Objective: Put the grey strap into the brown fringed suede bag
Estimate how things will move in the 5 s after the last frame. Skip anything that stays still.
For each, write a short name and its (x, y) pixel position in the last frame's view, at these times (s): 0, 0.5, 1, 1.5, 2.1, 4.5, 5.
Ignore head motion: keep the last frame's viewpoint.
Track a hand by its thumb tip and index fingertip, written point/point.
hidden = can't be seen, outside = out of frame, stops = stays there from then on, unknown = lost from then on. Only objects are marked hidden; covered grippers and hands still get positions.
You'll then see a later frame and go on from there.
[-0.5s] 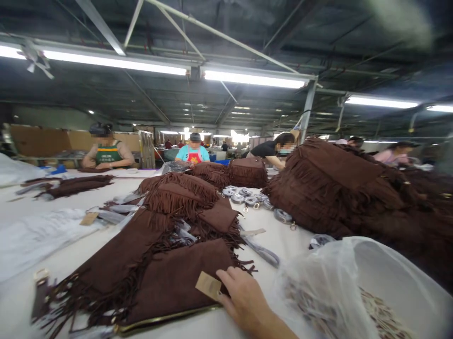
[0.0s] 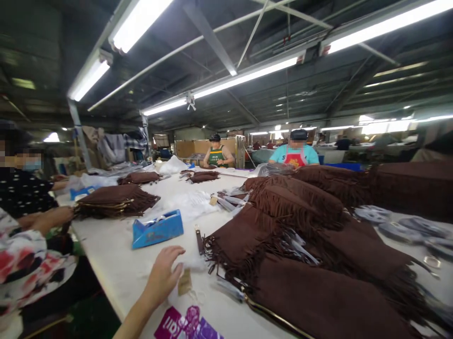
coiled grey strap with gold clasp: (435, 250) (435, 250) (435, 250) (435, 250) (435, 250) (427, 240) (331, 312)
left hand: (181, 264)/(186, 255) (180, 260)/(187, 259) (182, 264)/(190, 267) (187, 268)/(194, 269) (191, 265)/(194, 271) unknown

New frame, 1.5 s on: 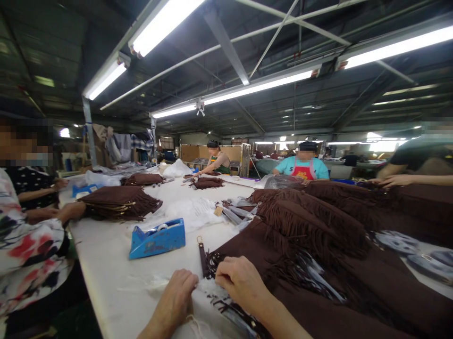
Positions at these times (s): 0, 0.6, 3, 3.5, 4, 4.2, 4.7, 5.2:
coiled grey strap with gold clasp: (435, 268) (435, 268) outside outside outside outside outside outside
right hand: (217, 275)/(218, 284) (223, 284)/(227, 293) outside outside unknown

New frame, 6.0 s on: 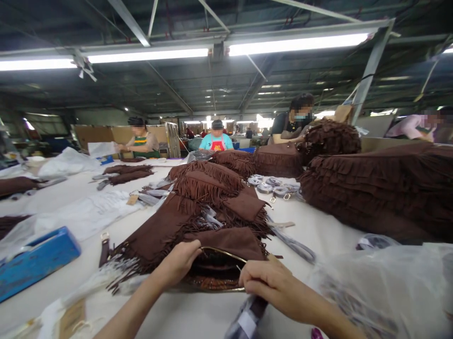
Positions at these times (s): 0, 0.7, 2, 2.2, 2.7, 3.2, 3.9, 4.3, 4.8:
brown fringed suede bag with gold zipper: (218, 254) (215, 247) (220, 247) (219, 245) (214, 247) (214, 246) (221, 240) stops
coiled grey strap with gold clasp: (248, 318) (247, 305) (250, 287) stops
left hand: (200, 250)/(197, 261) (226, 273)/(229, 283) (235, 257)/(246, 247) (239, 253)/(246, 243) (240, 250)/(247, 241) (238, 244)/(247, 237) (244, 251)/(250, 259) (253, 249)/(251, 256) (262, 256)/(256, 264)
right hand: (247, 281)/(251, 295) (245, 287)/(245, 294) (255, 263)/(256, 274) (256, 262)/(253, 269) (254, 257)/(252, 262) (253, 256)/(251, 261) (260, 253)/(255, 255) (270, 258)/(262, 246) (270, 252)/(263, 246)

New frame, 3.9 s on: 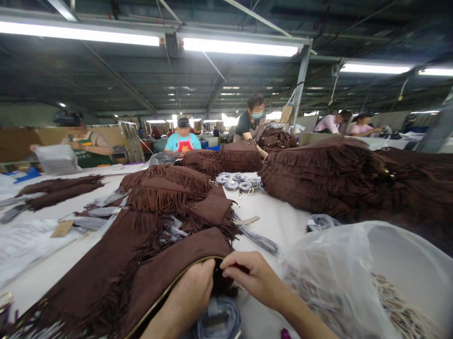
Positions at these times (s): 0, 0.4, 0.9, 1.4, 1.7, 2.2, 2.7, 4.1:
brown fringed suede bag with gold zipper: (177, 270) (178, 270) (176, 272) (178, 270) (178, 272) (177, 271) (178, 271) (186, 275)
left hand: (210, 269)/(217, 276) (219, 265)/(218, 274) (229, 271)/(224, 281) (228, 272)/(224, 282) (230, 273)/(229, 281) (220, 267)/(213, 263) (221, 265)/(211, 267) (167, 299)/(178, 294)
right hand: (226, 269)/(222, 272) (236, 273)/(227, 260) (235, 268)/(228, 262) (230, 251)/(228, 253) (222, 261)/(222, 267) (222, 264)/(220, 270) (221, 266)/(218, 277) (193, 290)/(179, 287)

